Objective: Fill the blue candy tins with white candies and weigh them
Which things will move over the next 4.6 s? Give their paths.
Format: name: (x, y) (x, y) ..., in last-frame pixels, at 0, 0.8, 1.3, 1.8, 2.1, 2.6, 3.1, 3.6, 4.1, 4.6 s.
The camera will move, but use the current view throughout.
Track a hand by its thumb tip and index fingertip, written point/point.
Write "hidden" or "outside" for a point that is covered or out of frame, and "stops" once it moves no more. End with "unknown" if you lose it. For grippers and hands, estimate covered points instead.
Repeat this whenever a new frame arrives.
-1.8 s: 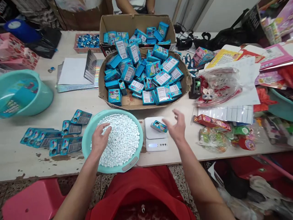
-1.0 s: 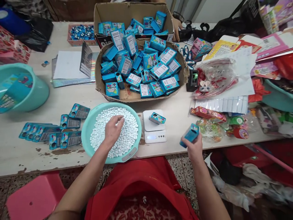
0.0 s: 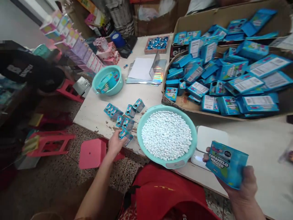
blue candy tin: (126, 136) (127, 122) stops
blue candy tin: (226, 164) (189, 148) (199, 150) (183, 141) (177, 137) (174, 134) (174, 133) (176, 132) (186, 132) (183, 132)
left hand: (127, 136)/(123, 131) (133, 123)/(126, 118) (167, 121)/(161, 121) (165, 117)/(165, 122) (166, 115)/(164, 119) (167, 112)/(165, 115) (165, 110)/(165, 113) (168, 112)/(171, 114) (169, 117)/(170, 115) (164, 118)/(162, 122)
right hand: (246, 164)/(216, 144) (182, 153)/(192, 132) (198, 145)/(202, 139) (178, 143)/(183, 136) (172, 138)/(175, 133) (169, 136)/(172, 130) (169, 134)/(173, 128) (170, 134)/(173, 126) (182, 136)/(187, 128) (180, 136)/(185, 129)

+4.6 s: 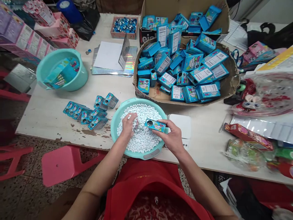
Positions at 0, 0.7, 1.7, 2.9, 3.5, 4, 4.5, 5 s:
blue candy tin: (156, 126) (150, 129) (148, 125) (187, 124) stops
blue candy tin: (177, 93) (177, 93) (177, 93) (180, 90) (172, 129) (160, 158) (159, 132) (146, 130)
left hand: (137, 114)/(136, 117) (132, 108)/(133, 111) (125, 103)/(133, 114) (183, 92)/(177, 87) (145, 118)/(145, 113) (150, 118)/(146, 117) (140, 111)/(139, 114) (131, 109)/(132, 112)
right hand: (153, 129)/(157, 122) (143, 132)/(147, 125) (146, 130)/(150, 121) (198, 126)/(211, 120) (174, 130)/(169, 117) (166, 146)/(155, 147) (157, 136)/(162, 130) (142, 132)/(144, 126)

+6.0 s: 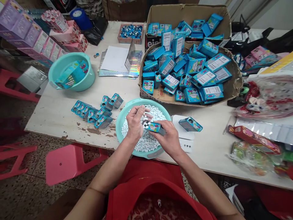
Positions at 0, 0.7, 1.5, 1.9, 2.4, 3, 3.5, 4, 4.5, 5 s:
blue candy tin: (190, 125) (190, 125) (190, 125) (190, 125) (190, 125) (190, 125) (190, 125) (190, 125) (190, 125) (191, 116)
blue candy tin: (154, 127) (153, 127) (156, 135) (160, 131) (152, 131) (154, 131) (155, 129) (156, 140) (192, 154) (209, 144)
left hand: (145, 105)/(145, 110) (145, 107)/(148, 114) (151, 118)/(148, 117) (147, 112)/(143, 116) (144, 109)/(142, 115) (149, 106)/(145, 113) (149, 106)/(148, 115) (144, 112)/(143, 114) (156, 121)/(155, 119) (193, 120)/(193, 113)
right hand: (150, 131)/(153, 123) (151, 131)/(153, 123) (155, 141)/(158, 133) (159, 135)/(162, 128) (149, 133)/(151, 126) (151, 132)/(153, 126) (151, 132)/(153, 125) (155, 145)/(159, 136) (192, 158)/(197, 152) (208, 146)/(213, 143)

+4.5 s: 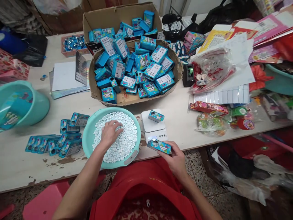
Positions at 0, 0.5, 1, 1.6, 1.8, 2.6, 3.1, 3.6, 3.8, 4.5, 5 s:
blue candy tin: (156, 116) (153, 111) (115, 121) (122, 138) (120, 138) (120, 136) (118, 136) (111, 136) (67, 122) (184, 134) (181, 131)
blue candy tin: (159, 146) (173, 130) (157, 119) stops
left hand: (122, 127)/(122, 126) (154, 114)/(152, 108) (117, 124)/(110, 119) (92, 138)/(104, 128) (92, 131)/(104, 129) (100, 131)/(104, 130) (103, 133)/(104, 130) (105, 141)/(108, 129) (70, 127)/(63, 118) (124, 124)/(124, 123) (108, 123)/(111, 126)
right hand: (159, 150)/(163, 143) (172, 133)/(176, 128) (156, 122)/(160, 117) (120, 145)/(121, 136) (119, 142)/(120, 134) (118, 142)/(120, 134) (117, 143)/(121, 134) (111, 142)/(115, 127) (126, 133)/(130, 123) (178, 135)/(184, 133) (160, 129)/(177, 120)

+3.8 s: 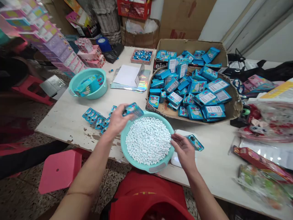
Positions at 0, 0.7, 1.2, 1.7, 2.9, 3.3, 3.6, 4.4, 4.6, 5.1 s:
blue candy tin: (133, 111) (226, 177) (225, 172) stops
left hand: (134, 115)/(132, 106) (161, 132)/(159, 131) (151, 124)/(151, 128) (151, 127)/(148, 133) (154, 133)/(152, 128) (156, 128)/(154, 127) (163, 128)/(161, 127) (201, 140)/(202, 133) (181, 130)/(178, 132) (157, 121)/(156, 128)
right hand: (172, 142)/(175, 135) (218, 173)/(225, 176) (200, 155)/(225, 157) (188, 147)/(195, 142) (193, 148)/(198, 143) (199, 148)/(206, 143) (241, 176)/(246, 174) (243, 186)/(242, 184) (246, 186)/(251, 185) (196, 144)/(199, 141)

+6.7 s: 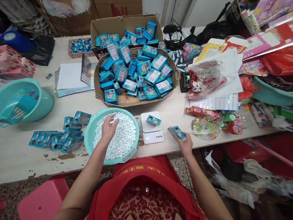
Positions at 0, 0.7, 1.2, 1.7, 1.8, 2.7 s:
blue candy tin: (177, 133) (183, 140) (164, 131) (151, 124) (151, 124) (118, 136)
blue candy tin: (153, 120) (155, 121) (84, 135) (77, 151) (75, 154) (75, 154)
left hand: (118, 119)/(116, 115) (155, 123)/(156, 113) (83, 138)/(74, 133) (78, 152)/(67, 153) (92, 144)/(90, 141) (84, 125)/(93, 132)
right hand: (175, 134)/(182, 132) (181, 141)/(187, 139) (163, 133)/(168, 129) (151, 126)/(155, 121) (150, 126)/(155, 121) (115, 143)/(121, 131)

